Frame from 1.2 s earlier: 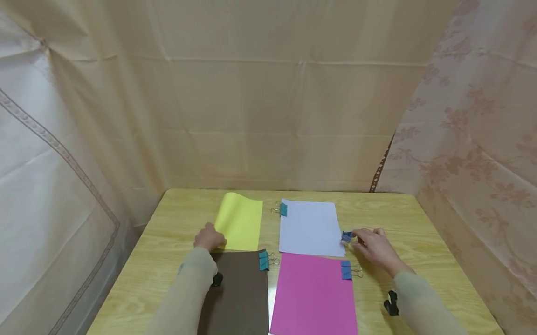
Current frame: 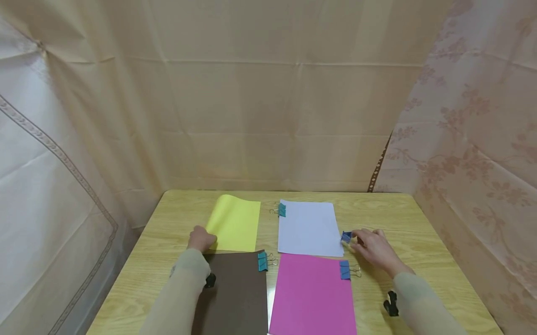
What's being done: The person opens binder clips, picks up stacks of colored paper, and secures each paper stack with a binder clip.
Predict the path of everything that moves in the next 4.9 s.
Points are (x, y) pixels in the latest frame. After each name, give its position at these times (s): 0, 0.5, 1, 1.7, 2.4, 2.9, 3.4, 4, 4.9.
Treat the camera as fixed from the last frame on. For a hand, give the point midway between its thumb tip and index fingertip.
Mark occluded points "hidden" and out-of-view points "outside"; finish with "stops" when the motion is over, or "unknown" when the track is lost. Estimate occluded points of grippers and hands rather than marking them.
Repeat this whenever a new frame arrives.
yellow paper stack: (234, 223) (229, 224) (225, 217) (234, 207) (256, 216) (261, 218) (265, 220) (268, 224) (269, 228)
blue binder clip: (347, 236) (346, 237) (342, 235) (334, 230) (326, 226) (320, 221) (315, 214) stops
left hand: (207, 237) (200, 240) (198, 235) (208, 226) (227, 233) (231, 235) (234, 236) (236, 238) (238, 240)
right hand: (351, 240) (351, 239) (348, 237) (340, 233) (332, 230) (326, 226) (321, 221) stops

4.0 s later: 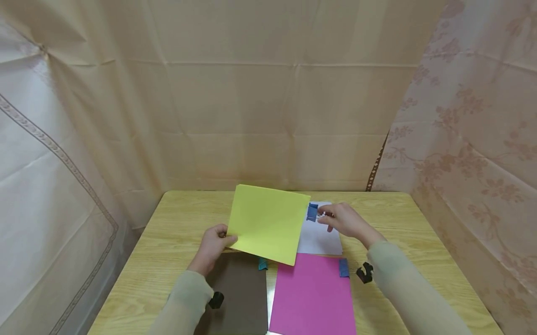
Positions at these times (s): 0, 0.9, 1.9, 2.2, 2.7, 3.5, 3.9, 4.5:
yellow paper stack: (268, 223) (269, 227) (272, 228) (272, 228) (271, 228) (247, 211) (238, 211) (233, 217)
blue binder clip: (312, 212) (313, 211) (309, 212) (309, 212) (308, 213) (279, 193) (268, 195) (260, 203)
left hand: (236, 237) (238, 239) (241, 239) (241, 239) (240, 239) (221, 232) (213, 230) (208, 232)
right hand: (318, 218) (318, 217) (313, 218) (312, 217) (313, 214) (334, 215) (341, 220) (346, 225)

